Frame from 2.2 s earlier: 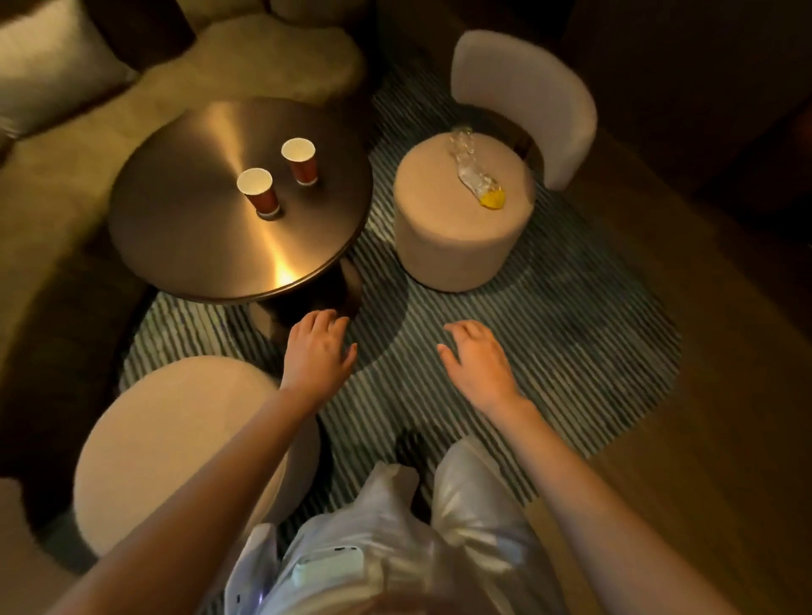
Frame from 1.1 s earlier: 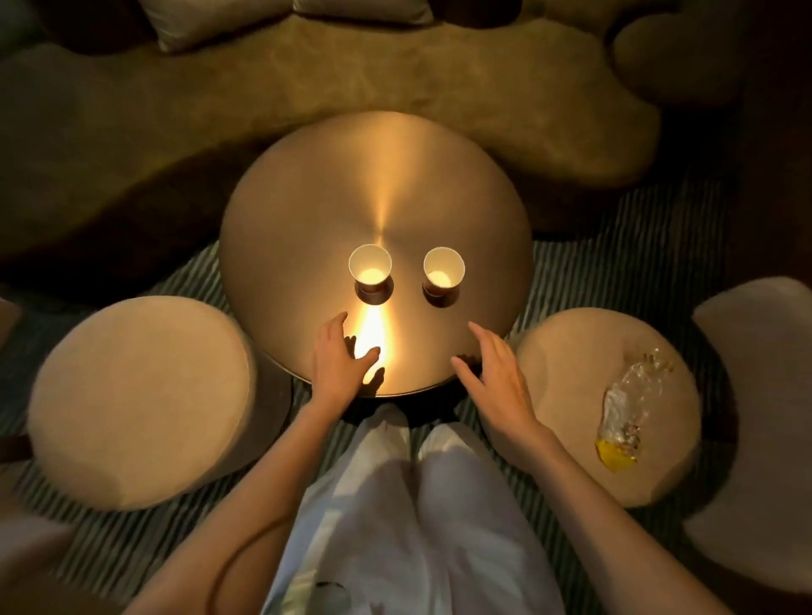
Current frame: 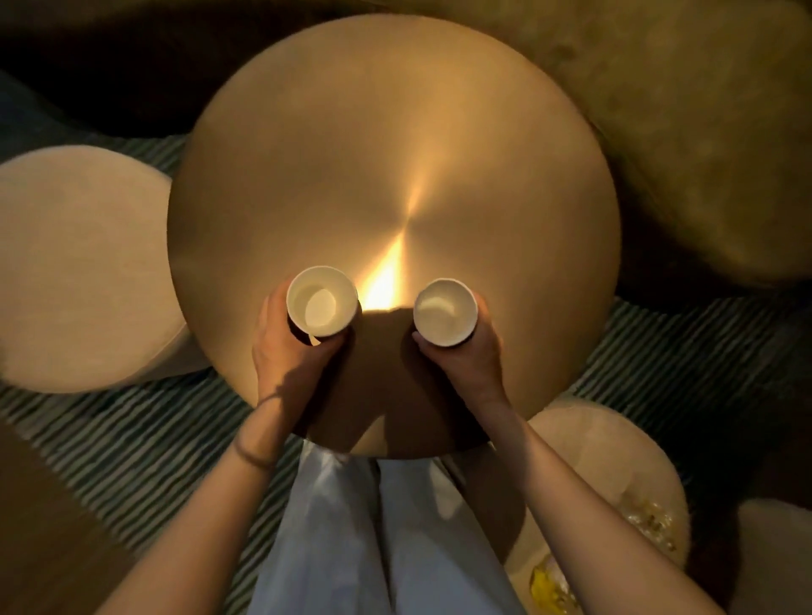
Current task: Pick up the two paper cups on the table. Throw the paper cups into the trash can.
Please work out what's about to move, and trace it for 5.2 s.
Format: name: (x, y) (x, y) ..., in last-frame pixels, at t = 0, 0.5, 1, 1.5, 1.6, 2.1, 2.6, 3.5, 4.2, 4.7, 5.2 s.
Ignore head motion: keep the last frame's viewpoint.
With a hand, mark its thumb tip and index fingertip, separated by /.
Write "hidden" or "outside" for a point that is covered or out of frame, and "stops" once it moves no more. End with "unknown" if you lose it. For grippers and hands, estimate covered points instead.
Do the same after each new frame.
red paper cup: (322, 303) (123, 419) outside outside outside outside outside outside outside outside outside
red paper cup: (445, 313) (193, 377) outside outside hidden hidden outside outside outside outside outside
left hand: (348, 325)/(307, 278) (175, 438)/(76, 394) outside outside outside unknown
right hand: (411, 333)/(456, 285) (195, 432)/(194, 330) outside outside unknown

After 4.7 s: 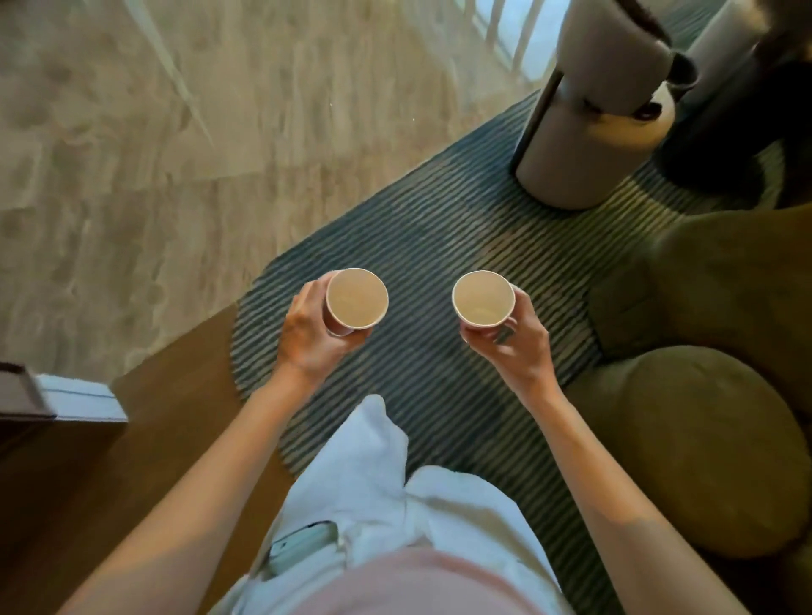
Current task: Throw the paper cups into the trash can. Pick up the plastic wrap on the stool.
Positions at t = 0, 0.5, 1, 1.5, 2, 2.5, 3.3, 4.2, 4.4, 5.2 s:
red paper cup: (355, 302) (419, 90) outside outside outside outside outside hidden hidden hidden
red paper cup: (483, 302) (503, 114) (539, 3) outside outside outside outside (696, 17) hidden hidden
left hand: (369, 330)/(341, 276) (426, 114)/(412, 70) (478, 7)/outside outside outside outside outside outside/(714, 2) outside outside
right hand: (463, 333)/(495, 288) (482, 136)/(512, 103) (523, 16)/outside outside outside outside outside (695, 14)/(699, 27) outside outside

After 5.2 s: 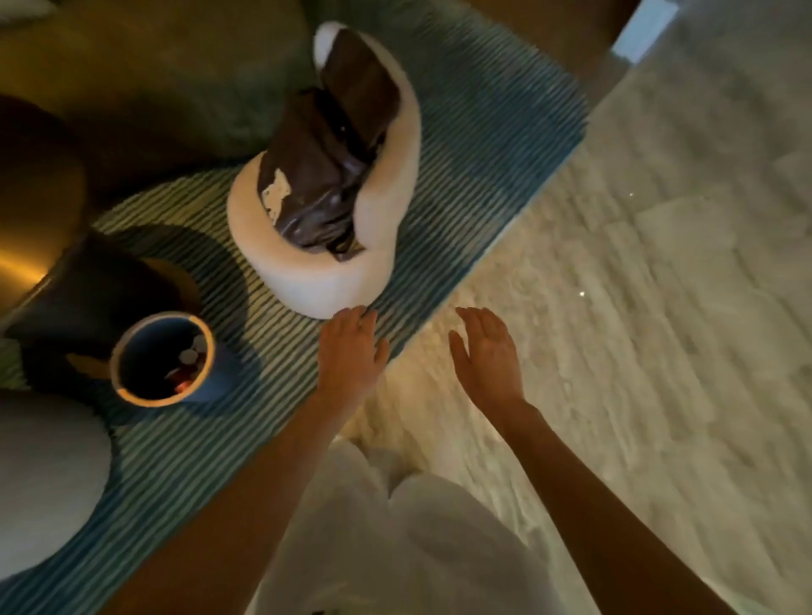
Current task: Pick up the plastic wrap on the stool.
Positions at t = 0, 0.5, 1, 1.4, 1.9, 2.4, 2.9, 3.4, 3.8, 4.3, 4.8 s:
left hand: (386, 335)/(373, 310) (535, 174)/(523, 149) (549, 21)/(540, 3) outside outside outside outside outside outside outside outside
right hand: (455, 333)/(461, 310) (600, 203)/(605, 188) (614, 44)/(618, 41) outside outside outside outside outside outside outside outside

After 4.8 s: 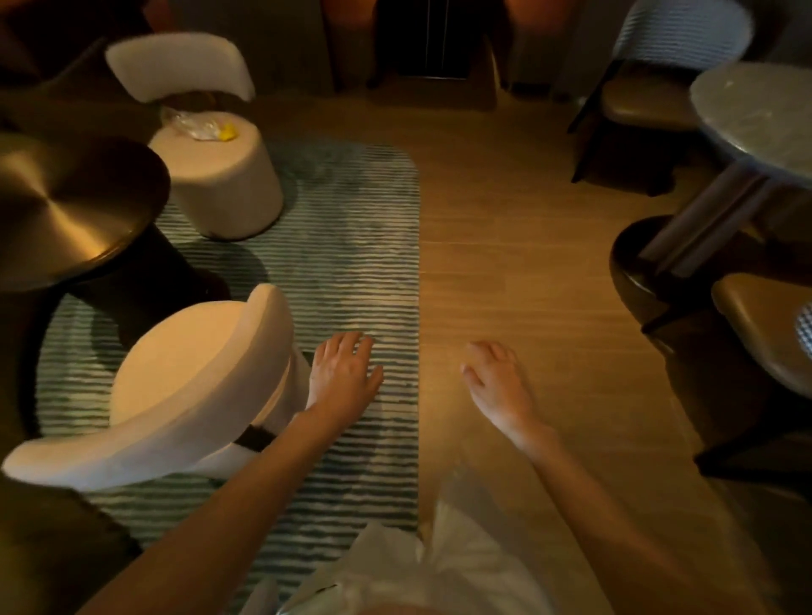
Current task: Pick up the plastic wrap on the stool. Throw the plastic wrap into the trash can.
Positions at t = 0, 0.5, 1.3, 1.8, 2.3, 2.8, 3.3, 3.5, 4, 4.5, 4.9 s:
clear and yellow plastic wrap: (199, 127) (199, 127) (199, 127) (199, 127) (199, 127) (192, 121) (186, 119) (163, 92) (138, 33) (248, 36) (344, 58)
left hand: (381, 361)/(373, 332) (374, 165)/(358, 153) (280, 94)/(264, 93) (245, 63)/(230, 66) (196, 75)/(182, 80) (202, 124)/(191, 129) (212, 134)/(203, 139) (193, 117)/(181, 124) (190, 72)/(184, 84) (301, 82)/(295, 93) (397, 99)/(385, 107)
right hand: (466, 364)/(471, 346) (432, 155)/(430, 151) (317, 74)/(315, 73) (261, 43)/(257, 44) (207, 64)/(202, 65) (215, 130)/(214, 119) (212, 125)/(206, 120) (192, 98)/(182, 89) (175, 25)/(148, 13) (253, 22)/(235, 9) (327, 40)/(326, 43)

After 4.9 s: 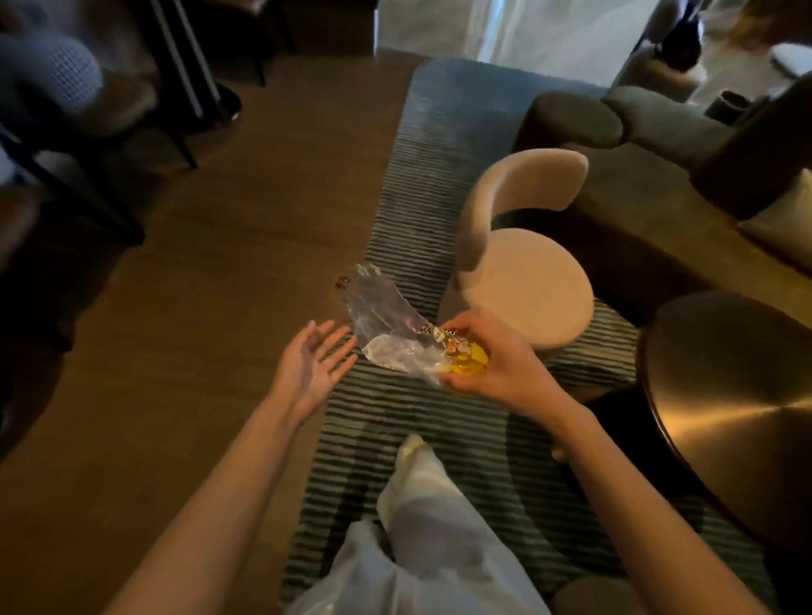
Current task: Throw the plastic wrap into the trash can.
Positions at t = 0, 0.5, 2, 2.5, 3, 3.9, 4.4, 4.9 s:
clear and yellow plastic wrap: (406, 332) (309, 173) outside outside outside outside outside outside
left hand: (317, 323)/(340, 324) (253, 204)/(273, 207) outside/(278, 9) outside outside outside outside outside
right hand: (441, 378)/(441, 332) (341, 191)/(335, 157) outside outside outside outside outside outside

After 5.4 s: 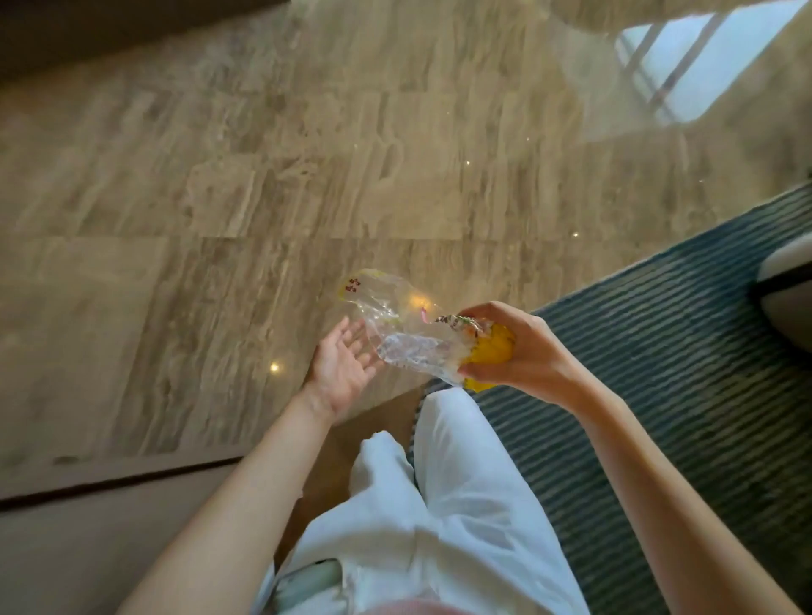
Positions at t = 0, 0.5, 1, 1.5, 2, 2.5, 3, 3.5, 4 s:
clear and yellow plastic wrap: (422, 332) (512, 117) (556, 12) outside outside outside outside outside outside
left hand: (352, 321)/(370, 321) (437, 149)/(451, 156) (493, 45)/(503, 57) outside outside outside outside outside outside
right hand: (460, 370)/(457, 320) (544, 144)/(543, 104) (578, 35)/(582, 5) outside outside outside outside outside outside

